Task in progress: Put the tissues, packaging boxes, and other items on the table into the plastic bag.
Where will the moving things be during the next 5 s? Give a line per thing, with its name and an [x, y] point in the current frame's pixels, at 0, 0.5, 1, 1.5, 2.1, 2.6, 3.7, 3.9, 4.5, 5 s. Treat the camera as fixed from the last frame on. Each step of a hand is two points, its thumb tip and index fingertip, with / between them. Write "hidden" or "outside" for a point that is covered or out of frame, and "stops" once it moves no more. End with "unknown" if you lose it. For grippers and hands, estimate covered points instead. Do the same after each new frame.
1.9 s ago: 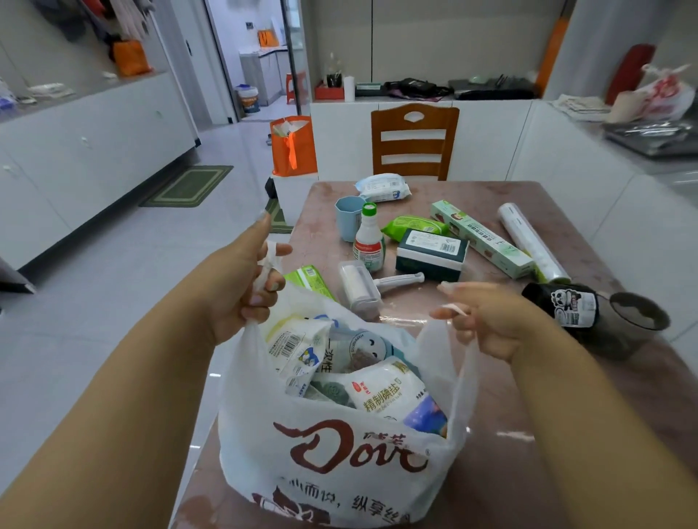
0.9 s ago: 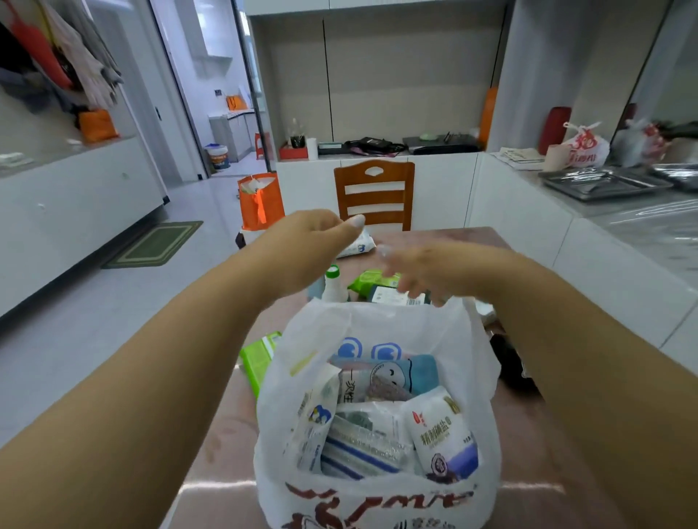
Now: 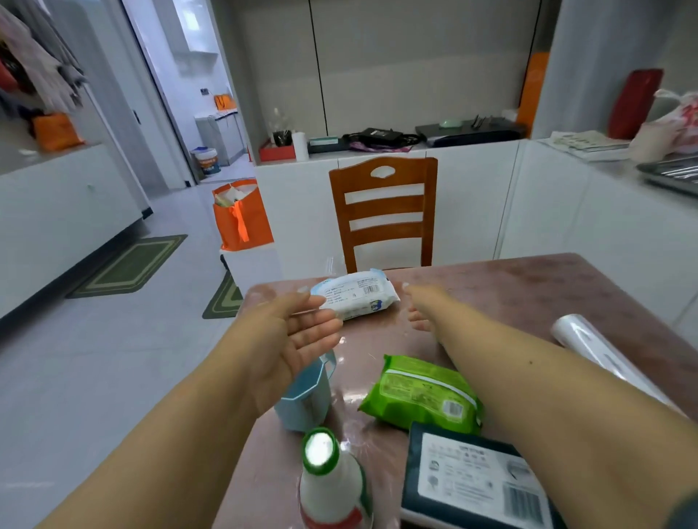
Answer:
blue and white wipes pack: [354, 294] [351, 294] [352, 284] [315, 311] [343, 370] hidden hidden hidden outside outside
green wipes pack: [423, 397] [423, 397] [423, 397] [421, 393] [466, 331] hidden hidden hidden outside outside
left hand: [311, 296]/[326, 307] [314, 303]/[329, 312] [364, 292]/[353, 282] [322, 294]/[307, 289] [287, 274]/[341, 308] unknown
right hand: [401, 285]/[403, 298] [383, 298]/[382, 291] [374, 211]/[375, 221] [401, 404]/[423, 373] [450, 262]/[379, 282] unknown

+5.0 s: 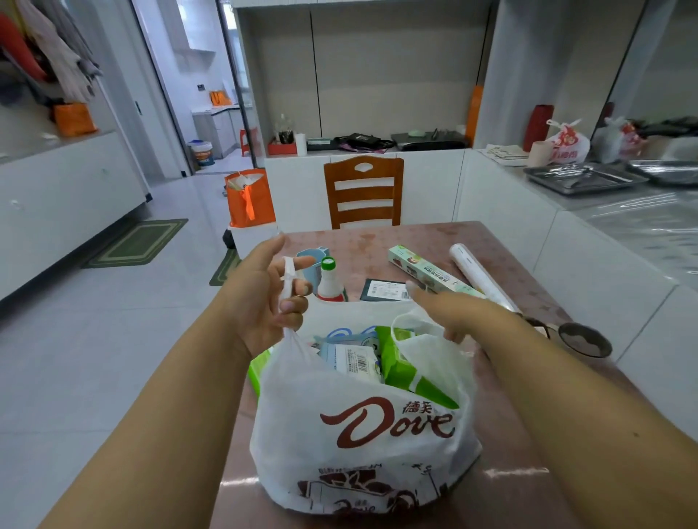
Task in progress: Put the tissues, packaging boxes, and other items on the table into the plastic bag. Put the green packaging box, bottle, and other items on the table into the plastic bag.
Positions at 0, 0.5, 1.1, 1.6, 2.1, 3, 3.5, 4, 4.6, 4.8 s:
white Dove plastic bag: [363, 414] [368, 406] [367, 403] [367, 403] [367, 403] [367, 396] [365, 412] [350, 422] [348, 430] [350, 435]
green wipes pack: [258, 371] [258, 371] [258, 371] [258, 371] [267, 363] [389, 250] [343, 365] [339, 398] [341, 386] [340, 391]
left hand: [287, 237]/[318, 262] [290, 229]/[319, 257] [242, 240]/[258, 265] [249, 302]/[250, 315] [262, 328]/[257, 341] [315, 268]/[317, 278] [290, 251]/[298, 253] [260, 261]/[291, 279] [231, 257]/[261, 264] [251, 261]/[283, 274]
right hand: [404, 279]/[428, 309] [471, 198]/[441, 248] [385, 172]/[403, 204] [284, 229]/[296, 269] [263, 274]/[276, 315] [369, 234]/[378, 238] [334, 317]/[346, 318] [315, 368]/[314, 353] [384, 403]/[417, 391] [356, 404]/[387, 418]

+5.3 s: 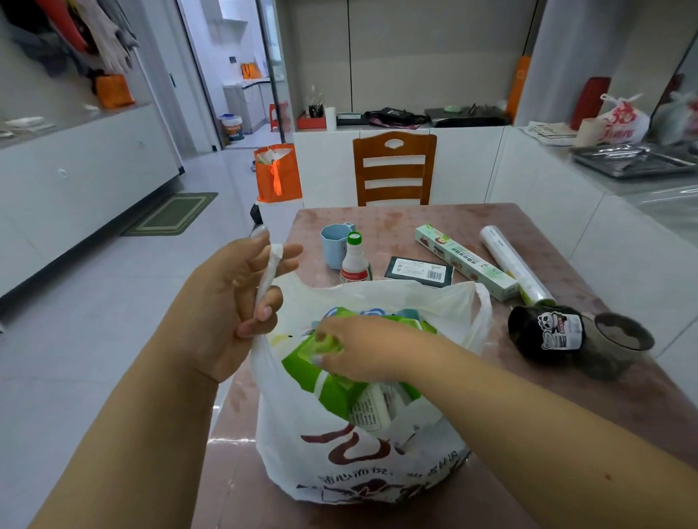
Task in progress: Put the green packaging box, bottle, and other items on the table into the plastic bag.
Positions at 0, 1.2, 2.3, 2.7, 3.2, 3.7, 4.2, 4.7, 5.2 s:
white Dove plastic bag: [365, 404] [364, 314] [369, 401] [366, 398] [401, 306] [411, 335] [409, 359] [416, 335] [416, 335]
green wipes pack: [327, 369] [399, 341] stops
dark green and white box: [419, 273] [412, 281] [402, 347] [467, 319] stops
left hand: [273, 235]/[305, 254] [311, 191]/[321, 228] [275, 242]/[278, 220] [293, 213]/[304, 206] [273, 102]/[295, 97] [327, 150]/[347, 156] [330, 193]/[342, 200] [327, 168]/[345, 205] [373, 226]/[370, 288]
right hand: [311, 354]/[316, 343] [416, 299]/[423, 268] [377, 316]/[417, 323] [441, 256]/[442, 241] [626, 45]/[563, 83] [571, 115]/[538, 152] [488, 174]/[500, 204] [444, 130]/[431, 174] [391, 238]/[401, 275]

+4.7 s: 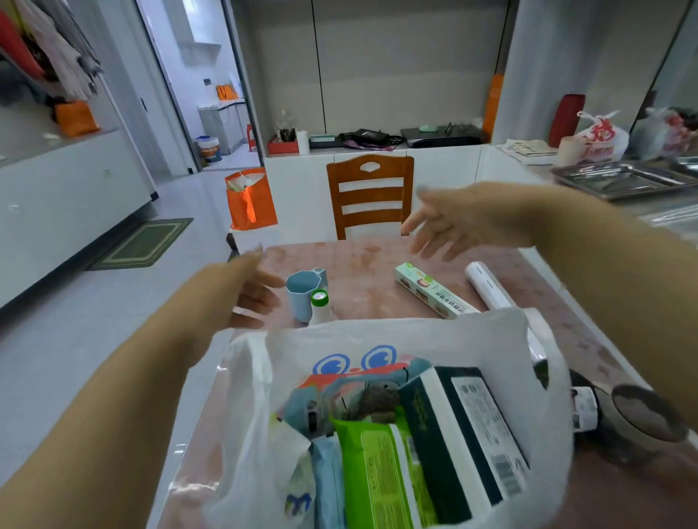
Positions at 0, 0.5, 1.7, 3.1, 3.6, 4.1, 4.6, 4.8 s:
white Dove plastic bag: [387, 436] [387, 436] [387, 436] [379, 497] [384, 493] [392, 418] stops
white lint roller: [325, 353] [325, 353] [288, 290] [321, 427] [310, 434] [300, 440] stops
left hand: [261, 243]/[290, 287] [330, 309]/[334, 380] [254, 260]/[259, 283] [249, 357]/[281, 342] [231, 310]/[268, 315] [266, 217]/[290, 258] [300, 266]/[297, 277] [303, 269]/[299, 291]
right hand: [412, 189]/[401, 237] [362, 300]/[375, 347] [347, 281]/[338, 288] [380, 419]/[380, 410] [293, 470]/[284, 423] [445, 162]/[417, 221] [425, 254]/[422, 285] [425, 279]/[424, 304]

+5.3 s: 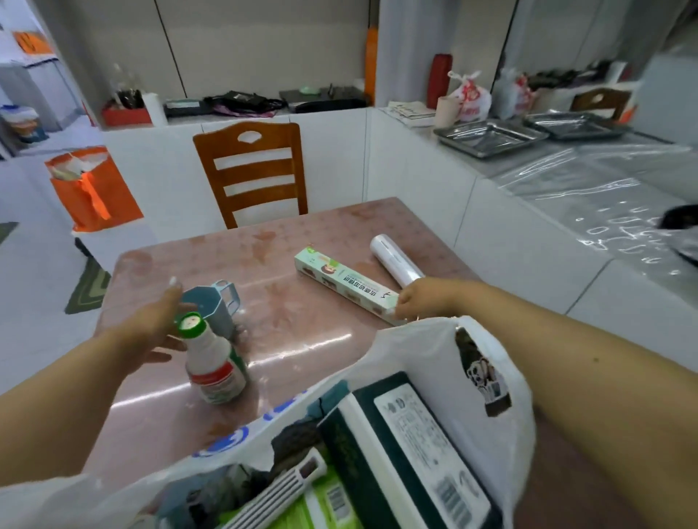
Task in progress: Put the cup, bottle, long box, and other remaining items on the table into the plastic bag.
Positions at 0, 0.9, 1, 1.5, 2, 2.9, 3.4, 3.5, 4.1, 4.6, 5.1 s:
white Dove plastic bag: [349, 458] [349, 458] [349, 458] outside outside [327, 470] stops
black trash bag roll with panda label: [482, 373] [488, 393] [488, 383] [352, 455] outside [292, 520] stops
light blue cup: [209, 311] [209, 311] [209, 311] [209, 311] [209, 311] [209, 311] [208, 308] [205, 305] [395, 236] [485, 304] [479, 290]
smoky transparent cup: [579, 416] [579, 416] [579, 416] [579, 416] [579, 416] [579, 416] [579, 416] [579, 416] [579, 416] [555, 397] [585, 377]
left hand: [177, 279]/[198, 313] [319, 218]/[337, 278] [315, 216]/[333, 277] [149, 512]/[126, 459] [127, 448]/[126, 443] [215, 291]/[216, 314] [187, 284]/[204, 317] [185, 283]/[209, 323] [397, 172]/[375, 229] [519, 255]/[467, 291] [517, 226]/[486, 272]
right hand: [389, 311]/[400, 320] [453, 392]/[443, 379] [454, 381]/[444, 365] [328, 481]/[306, 401] outside/[226, 528] [383, 287]/[389, 302] [359, 304]/[366, 312] [362, 305]/[369, 314] [451, 308]/[458, 315] [541, 375]/[542, 349] [494, 301]/[472, 277]

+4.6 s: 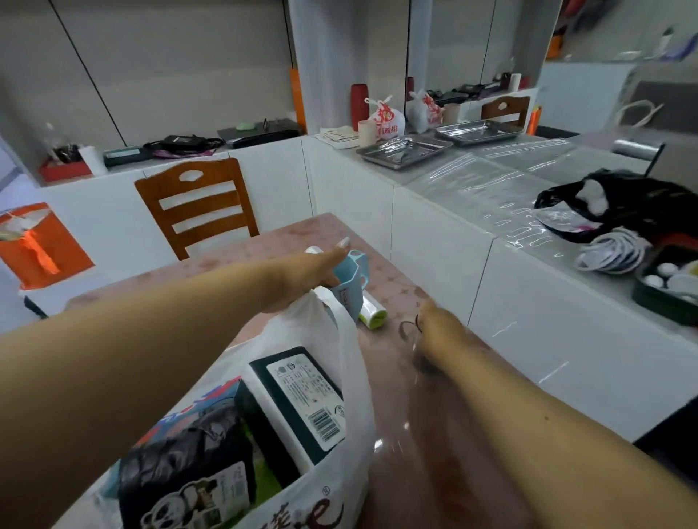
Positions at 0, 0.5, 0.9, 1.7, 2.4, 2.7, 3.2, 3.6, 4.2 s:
white Dove plastic bag: [251, 442] [251, 442] [251, 442] [221, 525] [222, 524] [221, 519] [222, 514] [228, 506] [230, 511]
light blue cup: [349, 281] [338, 271] [285, 203] [87, 403] outside outside [38, 487] stops
smoky transparent cup: [425, 347] [388, 314] [362, 251] [208, 434] [173, 473] [163, 467] [113, 414] [21, 501] [43, 501]
left hand: [352, 240]/[340, 275] [336, 219]/[341, 257] [229, 127]/[261, 157] [7, 476]/outside outside outside outside outside outside
right hand: [423, 334]/[425, 315] [350, 277]/[337, 263] [310, 182]/[309, 183] [137, 335]/[141, 343] [109, 392]/[99, 411] [79, 430]/[58, 439] [125, 369]/[120, 360] [76, 436]/[60, 445] [57, 460]/[86, 459]

